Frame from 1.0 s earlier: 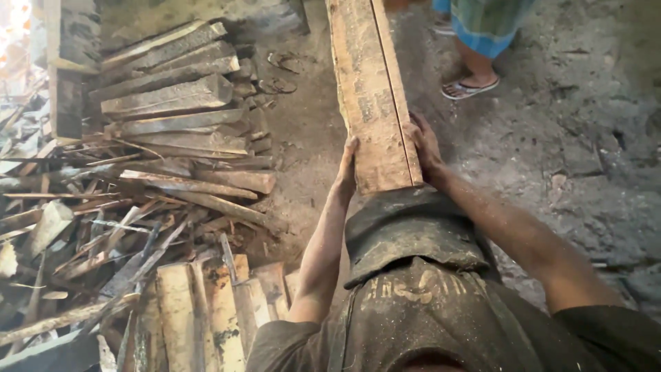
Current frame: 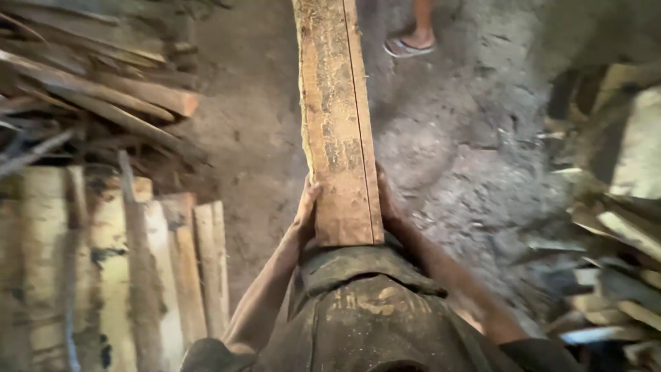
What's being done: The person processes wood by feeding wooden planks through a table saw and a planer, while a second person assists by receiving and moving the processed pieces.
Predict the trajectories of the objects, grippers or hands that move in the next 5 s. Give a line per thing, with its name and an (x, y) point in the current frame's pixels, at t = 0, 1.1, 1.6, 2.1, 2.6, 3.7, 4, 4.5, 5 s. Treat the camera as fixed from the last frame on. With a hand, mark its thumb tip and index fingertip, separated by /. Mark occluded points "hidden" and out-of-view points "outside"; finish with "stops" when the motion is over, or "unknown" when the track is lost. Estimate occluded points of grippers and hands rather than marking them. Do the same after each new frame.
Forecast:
thick wooden beam with a rough bark edge: (333, 119) outside outside outside outside outside outside outside outside
thin sawn wooden plank: (365, 119) outside outside outside outside hidden hidden hidden outside
left hand: (323, 186)/(324, 171) outside outside outside outside outside outside outside outside
right hand: (381, 174)/(368, 155) (344, 2)/(336, 19) outside outside outside outside outside outside outside

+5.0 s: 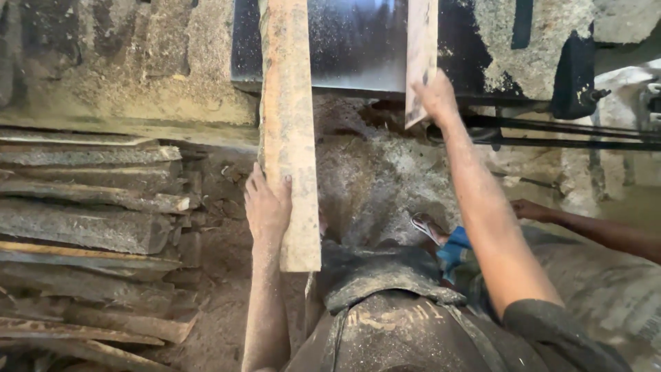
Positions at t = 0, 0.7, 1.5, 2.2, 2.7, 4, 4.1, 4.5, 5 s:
thick wooden beam with a rough bark edge: (289, 132) (292, 172) (292, 172) (292, 172) (292, 172) (292, 172) (292, 172) (292, 172) (293, 113)
thin sawn wooden plank: (421, 57) (416, 209) outside outside outside (526, 254) (526, 254) (526, 254) hidden
left hand: (289, 178)/(254, 161) (425, 229)/(400, 194) outside/(392, 357) outside outside outside outside/(303, 359) (305, 325)/(272, 303) (298, 278)/(278, 251)
right hand: (417, 83)/(427, 75) (408, 274)/(418, 246) outside outside outside outside outside (357, 325)/(346, 307) (305, 279)/(310, 218)

